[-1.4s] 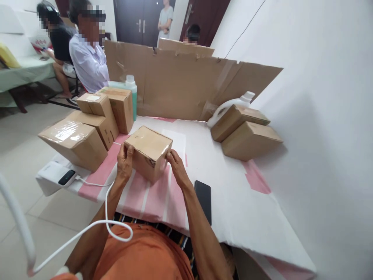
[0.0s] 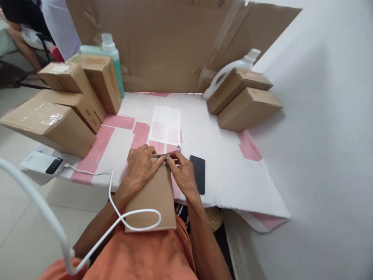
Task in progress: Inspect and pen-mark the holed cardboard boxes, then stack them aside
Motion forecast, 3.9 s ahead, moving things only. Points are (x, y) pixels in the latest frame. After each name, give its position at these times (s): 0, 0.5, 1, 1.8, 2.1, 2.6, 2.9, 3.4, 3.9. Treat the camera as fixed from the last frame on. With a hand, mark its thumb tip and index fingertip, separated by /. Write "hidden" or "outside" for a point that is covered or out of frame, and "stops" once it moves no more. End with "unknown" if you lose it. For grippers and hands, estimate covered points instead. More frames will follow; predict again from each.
black and clear pen: (179, 149) (179, 149) (180, 159) (198, 165) (191, 161) (195, 162) (199, 149) (179, 156) (179, 156)
left hand: (163, 155)/(155, 158) (163, 156)/(157, 156) (165, 159)/(166, 160) (164, 167)/(160, 154) (165, 167)/(156, 157) (164, 167)/(156, 157) (163, 166)/(156, 156) (162, 163)/(155, 153) (161, 163)/(155, 154)
right hand: (168, 156)/(165, 160) (190, 155)/(184, 158) (179, 172)/(181, 175) (179, 155)/(177, 157) (169, 155)/(170, 158) (173, 159)/(175, 164) (181, 149)/(181, 153) (183, 165)/(189, 162) (189, 174)/(196, 176)

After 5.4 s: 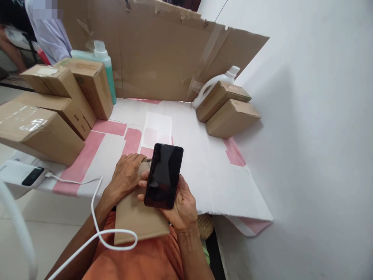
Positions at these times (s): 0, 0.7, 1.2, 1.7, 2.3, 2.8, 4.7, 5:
taped cardboard box with corner hole: (138, 207) (139, 201) (137, 201) (139, 199) (144, 197) (152, 157) (92, 120) (92, 120)
small plain cardboard box with blackened hole: (232, 119) (232, 119) (232, 119) (232, 119) (232, 119) (232, 119) (232, 116) (208, 118)
black smartphone: (164, 176) (187, 177) (194, 177) (186, 176) (188, 179) stops
left hand: (142, 170)/(146, 165) (152, 169)/(145, 160) (152, 169)/(145, 159) (151, 165)/(146, 155) (115, 198)/(116, 173) (127, 175)/(122, 158) (166, 147)/(150, 134) (171, 136)/(158, 127)
right hand: (180, 170)/(154, 168) (203, 172)/(169, 171) (203, 172)/(184, 169) (193, 171)/(187, 176) (168, 215)/(167, 188) (175, 152)/(168, 150) (270, 119)/(244, 120) (249, 119)/(227, 125)

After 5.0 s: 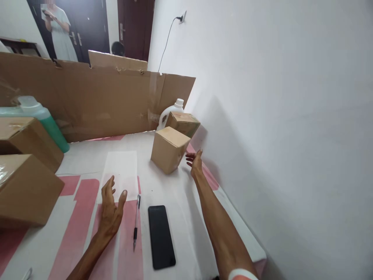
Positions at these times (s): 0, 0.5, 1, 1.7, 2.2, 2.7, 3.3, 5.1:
small plain cardboard box with blackened hole: (170, 149) (128, 153) (75, 213) (82, 225) (74, 239) (65, 252) (80, 257) outside
left hand: (123, 190)/(112, 178) (121, 170)/(114, 160) (27, 256)/(44, 218) (22, 279)/(61, 239) outside/(43, 245) outside/(42, 233) (20, 234)/(60, 214) outside
right hand: (202, 147)/(187, 155) (139, 155)/(131, 161) (106, 211)/(93, 209) outside/(96, 238) (91, 264)/(93, 242) outside (107, 242)/(119, 224) unknown

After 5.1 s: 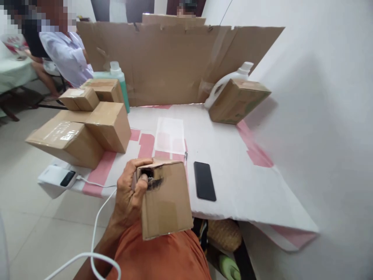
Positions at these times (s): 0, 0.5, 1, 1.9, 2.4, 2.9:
black and clear pen: (186, 156) (186, 156) (186, 156) (186, 161) (186, 162) (222, 185)
left hand: (144, 173)/(150, 164) (145, 174)/(151, 165) (143, 174)/(146, 163) (155, 181)/(148, 158) (154, 180)/(151, 160) (160, 190)/(151, 155)

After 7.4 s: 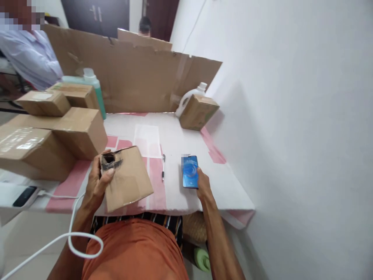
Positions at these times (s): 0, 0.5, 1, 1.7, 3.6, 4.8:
small plain cardboard box with blackened hole: (125, 178) (128, 175) (135, 167) (138, 160) (110, 111) (110, 111)
cardboard box with green print: (198, 112) (198, 112) (198, 112) (198, 112) (200, 110) (175, 106)
left hand: (112, 168)/(109, 152) (98, 165)/(109, 156) (111, 172)/(116, 166) (116, 176)/(115, 163) (150, 133)/(145, 139) (162, 112)/(162, 113)
right hand: (197, 163)/(194, 173) (195, 176)/(196, 178) (138, 182)/(137, 181) (162, 152)/(153, 145) (224, 107)/(209, 110) (182, 112)/(172, 113)

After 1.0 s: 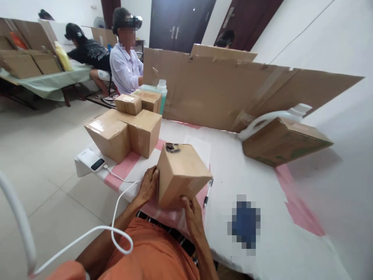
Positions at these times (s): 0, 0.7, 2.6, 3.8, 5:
small plain cardboard box with blackened hole: (181, 175) (189, 171) (169, 114) stops
cardboard box with green print: (284, 142) (284, 142) (288, 137) (247, 124) (188, 158)
left hand: (158, 170)/(161, 166) (165, 177)/(163, 164) (204, 147)/(194, 150) (226, 127)/(223, 128) (173, 169)/(174, 156)
right hand: (181, 193)/(177, 190) (223, 174)/(208, 161) (349, 144)/(307, 140) (256, 133)/(238, 131) (218, 178)/(209, 168)

